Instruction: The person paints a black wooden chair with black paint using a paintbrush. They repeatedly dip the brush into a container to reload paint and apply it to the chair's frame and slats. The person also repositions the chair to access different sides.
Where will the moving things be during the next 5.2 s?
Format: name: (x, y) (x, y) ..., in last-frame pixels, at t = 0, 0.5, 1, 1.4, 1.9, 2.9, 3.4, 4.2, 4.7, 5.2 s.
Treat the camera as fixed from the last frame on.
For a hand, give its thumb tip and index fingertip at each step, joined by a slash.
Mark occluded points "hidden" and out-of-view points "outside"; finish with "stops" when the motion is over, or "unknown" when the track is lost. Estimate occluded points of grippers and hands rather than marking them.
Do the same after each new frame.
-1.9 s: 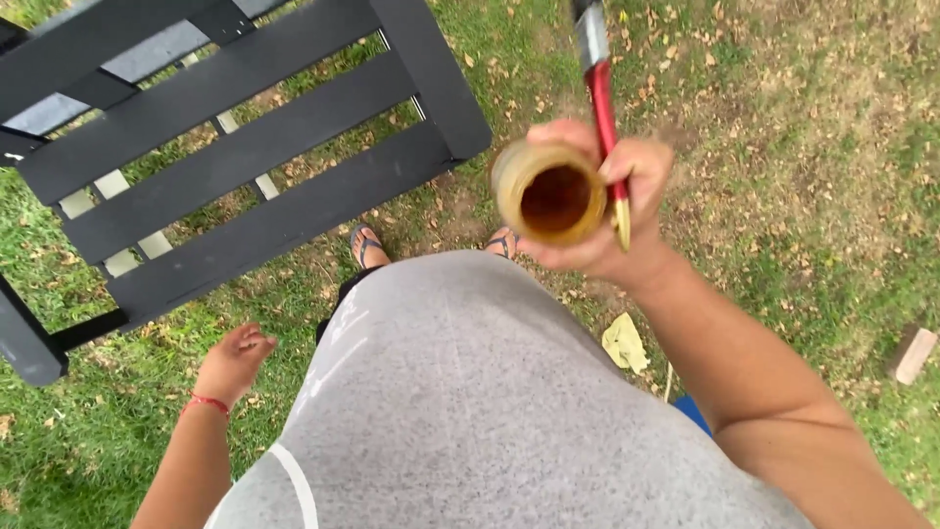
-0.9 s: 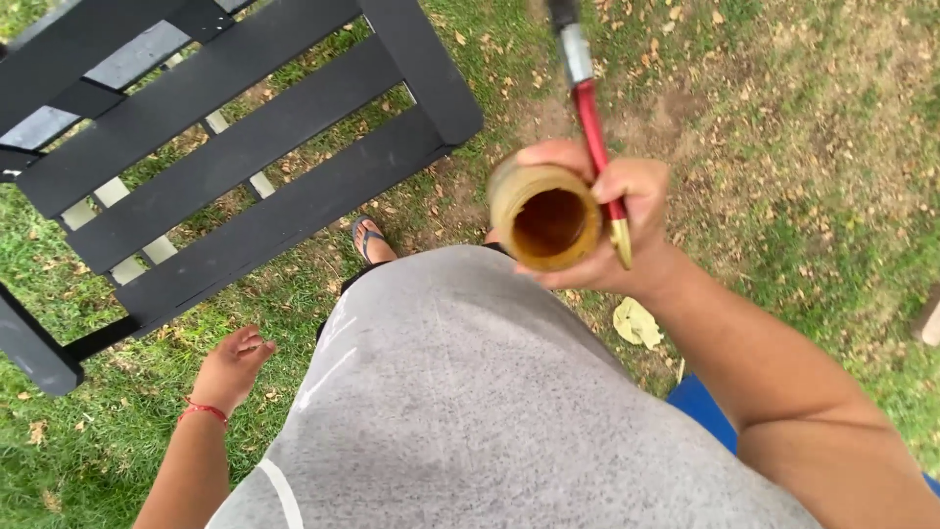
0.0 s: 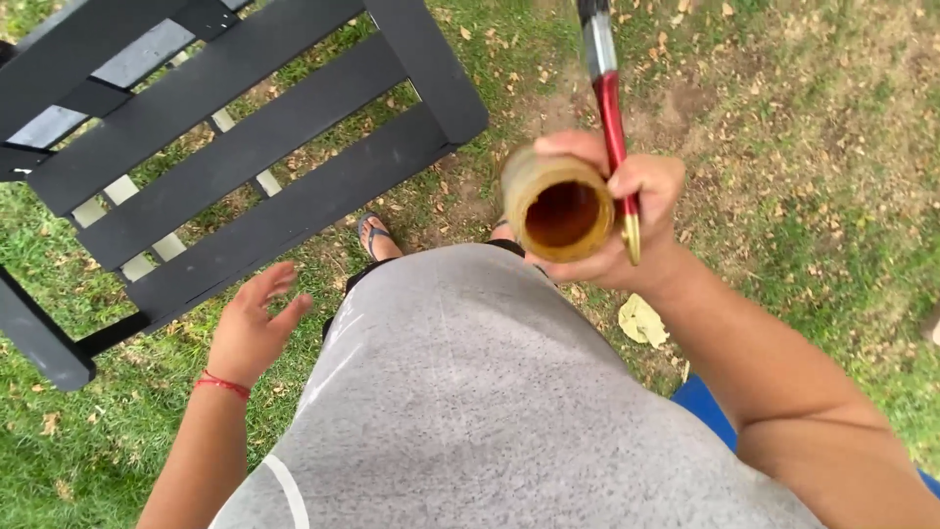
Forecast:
glass jar of varnish: (557, 203) (618, 186) (749, 162) (595, 195) (555, 193) (384, 252) (322, 220) (325, 241) (406, 257) (536, 255)
red-handled paintbrush: (611, 118) (712, 73) outside (713, 27) (637, 74) (418, 104) (475, 218) (537, 342) (578, 348) (774, 306)
left hand: (308, 300)/(294, 270) (308, 291)/(295, 251) (290, 337)/(277, 332) (302, 294)/(292, 278) (284, 340)/(272, 333) (418, 249)/(332, 159) (339, 195)/(260, 153) (302, 204)/(258, 174) (381, 224)/(345, 192) (507, 225)/(481, 200)
right hand: (521, 252)/(602, 190) (596, 259)/(728, 149) (773, 290)/outside (574, 258)/(743, 155) (530, 261)/(645, 165) (462, 340)/(466, 220) unknown

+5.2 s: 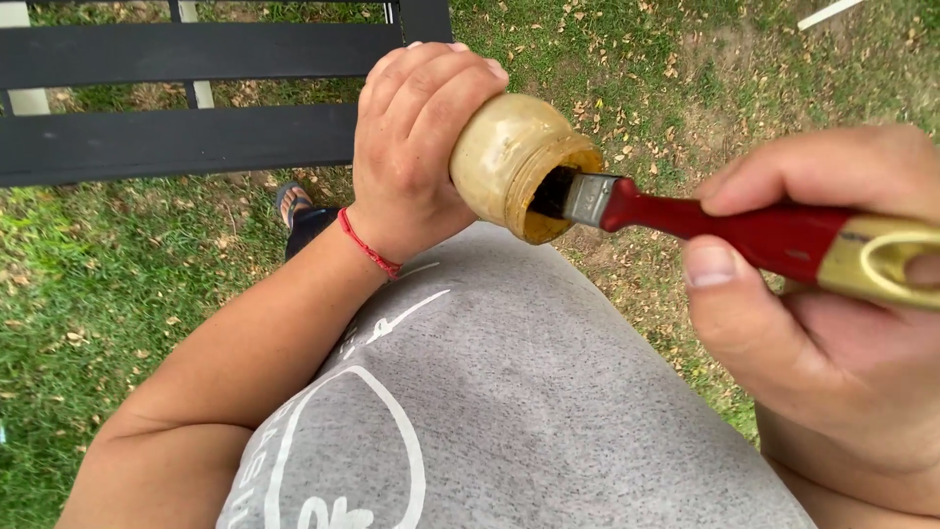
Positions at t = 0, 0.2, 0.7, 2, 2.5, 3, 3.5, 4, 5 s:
glass jar of varnish: (521, 165) (524, 162) (427, 2) outside outside (312, 2) (304, 8) (304, 12) (312, 19)
red-handled paintbrush: (727, 229) (737, 225) outside outside outside outside outside outside outside
left hand: (509, 122)/(499, 83) (511, 129)/(497, 81) outside outside outside (326, 4)/outside (317, 10)/outside (317, 14)/outside (323, 21)/(305, 1)
right hand: (695, 246)/(724, 193) (744, 241)/(783, 191) outside outside outside outside outside outside outside

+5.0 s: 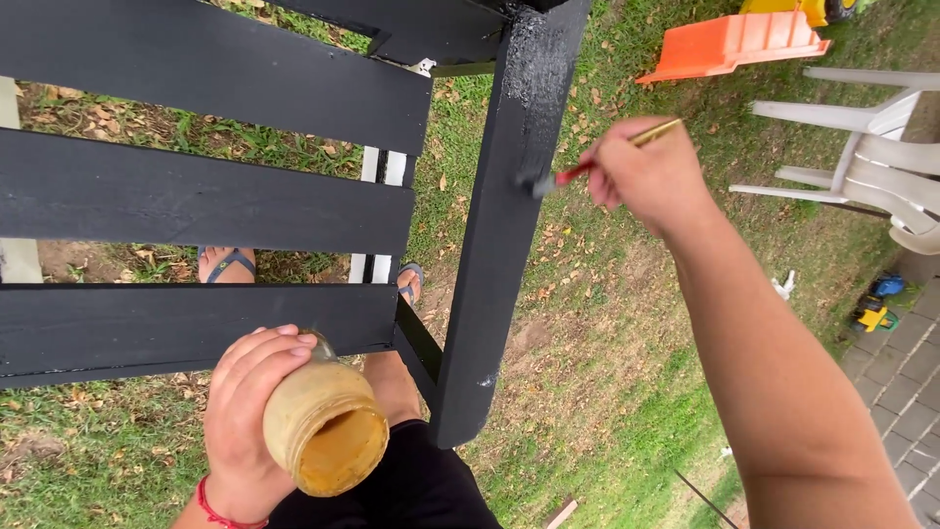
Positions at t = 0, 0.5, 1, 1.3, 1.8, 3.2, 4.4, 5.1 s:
glass jar of varnish: (323, 420) (321, 424) (315, 431) (318, 432) (313, 437) (286, 444) (297, 447) (320, 456)
red-handled paintbrush: (595, 162) (641, 31) (651, 108) (617, 106) (636, 66) (615, 82) (538, 237) (569, 227)
left hand: (342, 419)/(309, 357) (344, 425)/(308, 358) (333, 422)/(300, 362) (335, 421)/(303, 362) (333, 430)/(299, 368) (310, 447)/(272, 375) (313, 441)/(282, 375) (327, 438)/(304, 383)
right hand: (612, 153)/(587, 165) (656, 33)/(637, 24) (674, 107)/(650, 100) (639, 103)/(609, 112) (644, 59)/(621, 63) (636, 101)/(599, 99) (543, 220)/(533, 255) (579, 220)/(552, 226)

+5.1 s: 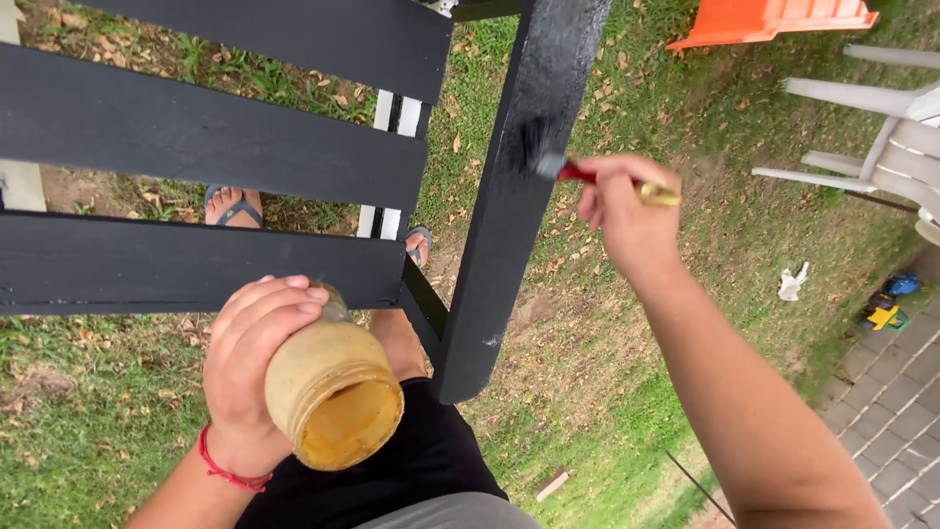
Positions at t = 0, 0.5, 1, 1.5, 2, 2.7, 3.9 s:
glass jar of varnish: (332, 385) (291, 386) (278, 402) (334, 379) (353, 374) (360, 364) (346, 390)
red-handled paintbrush: (595, 175) (592, 258) (624, 107) (574, 263) (722, 60) (553, 324) (578, 246)
left hand: (339, 369)/(317, 313) (300, 363)/(275, 313) (258, 361)/(263, 329) (309, 335)/(319, 311) (336, 328)/(339, 305) (342, 316)/(344, 294) (337, 356)/(332, 319)
right hand: (606, 167)/(577, 172) (590, 245)/(578, 245) (611, 115)/(605, 102) (569, 270)/(554, 263) (672, 43)/(668, 60) (552, 334)/(549, 341) (571, 252)/(565, 261)

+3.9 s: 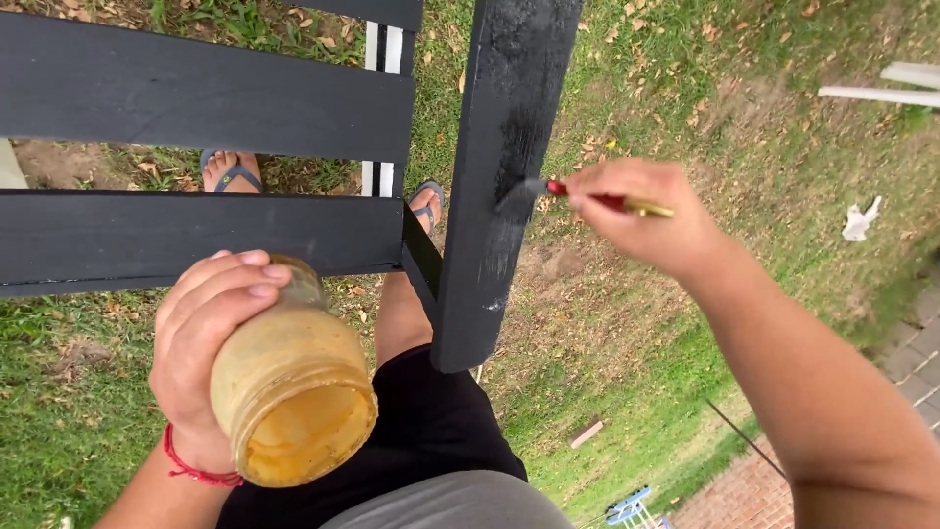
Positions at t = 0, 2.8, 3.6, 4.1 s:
glass jar of varnish: (292, 379) (281, 376) (252, 389) (241, 396)
red-handled paintbrush: (585, 195) outside outside (541, 251)
left hand: (276, 342)/(275, 297) (232, 317)/(256, 285) (210, 334)/(225, 299) (202, 347)/(219, 306)
right hand: (575, 203)/(569, 214) outside outside (536, 255)/(538, 268)

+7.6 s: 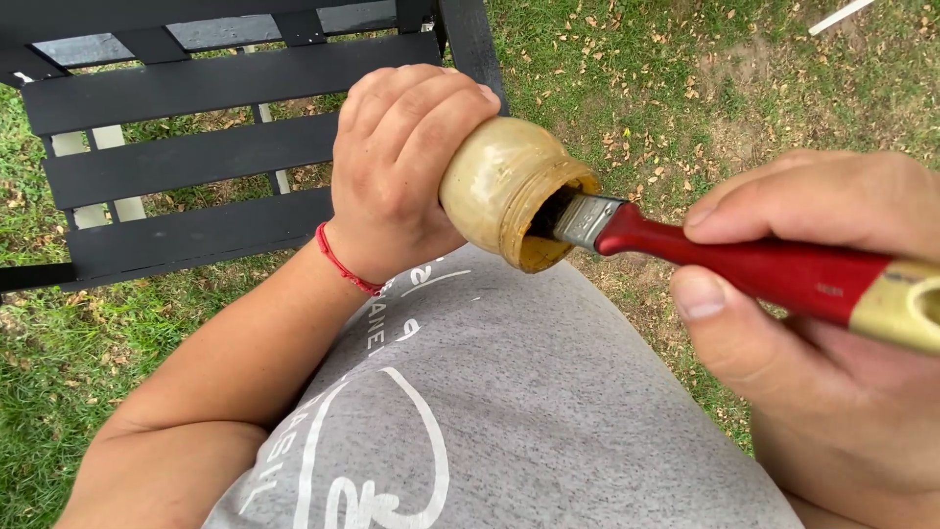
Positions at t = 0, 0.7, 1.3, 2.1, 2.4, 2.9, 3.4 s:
glass jar of varnish: (514, 188) (545, 106) (409, 116) (366, 133) (357, 130) (343, 133) (334, 138)
red-handled paintbrush: (727, 262) (680, 66) (535, 82) (509, 107) (496, 62) (500, 89) (490, 53)
left hand: (497, 150)/(492, 105) (549, 110)/(521, 63) (426, 118)/(403, 91) (371, 122)/(360, 113) (354, 118)/(351, 114) (335, 120)/(338, 119) (324, 123)/(329, 123)
right hand: (691, 274)/(719, 217) (710, 36)/(702, 68) (541, 82)/(533, 73) (509, 107)/(501, 105) (497, 70)/(489, 62) (502, 93)/(490, 97) (493, 50)/(486, 63)

